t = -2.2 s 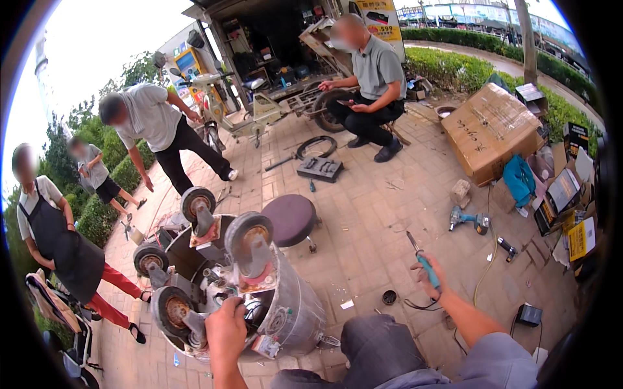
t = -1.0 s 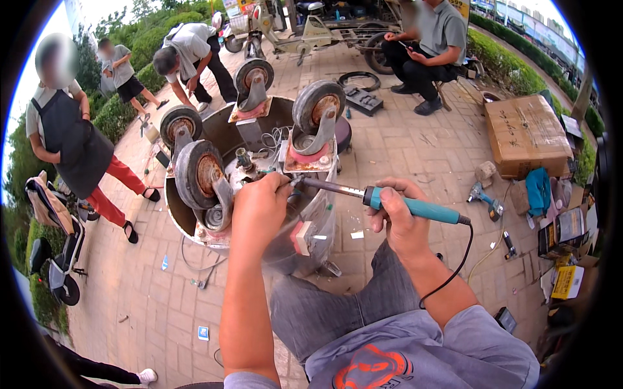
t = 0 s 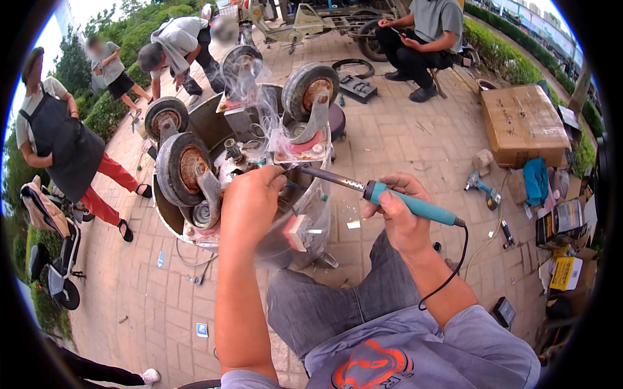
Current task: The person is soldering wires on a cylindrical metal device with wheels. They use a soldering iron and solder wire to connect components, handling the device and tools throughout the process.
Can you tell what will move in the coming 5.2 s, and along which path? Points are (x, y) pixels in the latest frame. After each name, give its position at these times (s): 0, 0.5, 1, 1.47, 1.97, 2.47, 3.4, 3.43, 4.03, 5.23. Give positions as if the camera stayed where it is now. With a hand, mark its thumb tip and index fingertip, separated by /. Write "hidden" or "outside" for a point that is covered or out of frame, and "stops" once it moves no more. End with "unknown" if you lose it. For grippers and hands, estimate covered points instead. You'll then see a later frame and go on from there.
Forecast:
teal-handled soldering iron: (378, 193) (376, 196) (382, 197) (378, 199) (379, 199) (379, 199) (381, 200) (379, 201) (378, 206) (356, 224)
right hand: (384, 194)/(379, 181) (379, 202)/(379, 183) (386, 201)/(383, 185) (385, 202)/(380, 188) (384, 201)/(380, 188) (385, 200)/(381, 188) (387, 199)/(382, 188) (385, 200)/(381, 189) (378, 216)/(383, 195) (362, 242)/(351, 233)

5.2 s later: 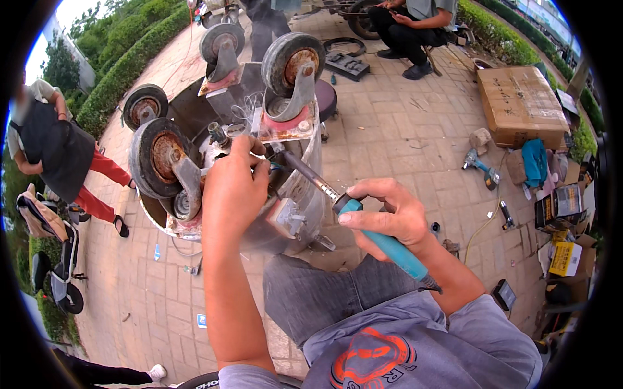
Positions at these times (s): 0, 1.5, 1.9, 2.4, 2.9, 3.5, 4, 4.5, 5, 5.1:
teal-handled soldering iron: (349, 208) (355, 207) (372, 177) (373, 173) (369, 170) (370, 158) (377, 162) (368, 165) stops
white spool of solder wire: hidden hidden hidden hidden hidden (345, 267) (340, 277) (334, 287) (216, 177) (224, 167)
left hand: (263, 163)/(254, 154) (262, 163)/(252, 153) (261, 161)/(252, 153) (261, 161)/(253, 152) (245, 153)/(239, 142) (333, 291)/(331, 286) (346, 283)/(345, 271) (337, 294)/(337, 267) (224, 192)/(197, 147) (233, 177)/(204, 137)
right hand: (357, 227)/(344, 218) (360, 226)/(354, 208) (379, 182)/(378, 166) (385, 171)/(375, 160) (381, 171)/(371, 160) (388, 149)/(366, 147) (392, 154)/(373, 149) (383, 160)/(369, 153) stops

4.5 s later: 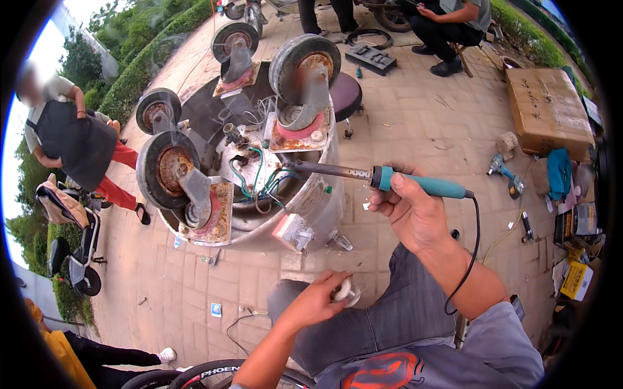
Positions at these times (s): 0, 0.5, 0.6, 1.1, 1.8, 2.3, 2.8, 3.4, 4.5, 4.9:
teal-handled soldering iron: (384, 179) (383, 179) (384, 179) (381, 180) (380, 186) (382, 185) (383, 186) (383, 187) (386, 190) (382, 196)
white spool of solder wire: (345, 291) (225, 188) (234, 176) (243, 164) (244, 163) (242, 162) (245, 161) stops
left hand: (345, 300)/(348, 272) (229, 208)/(204, 160) (240, 191)/(212, 148) (251, 170)/(224, 143) (252, 166)/(231, 142) (248, 165)/(230, 142) (253, 165)/(234, 142) (254, 165)/(233, 142) (252, 166)/(233, 142) (257, 164)/(237, 142)
right hand: (399, 175)/(386, 165) (395, 178)/(386, 166) (396, 177)/(386, 166) (394, 178)/(384, 168) (393, 185)/(384, 173) (395, 184)/(386, 173) (395, 186)/(386, 174) (395, 186)/(386, 175) (399, 191)/(389, 176) (385, 207)/(384, 184)

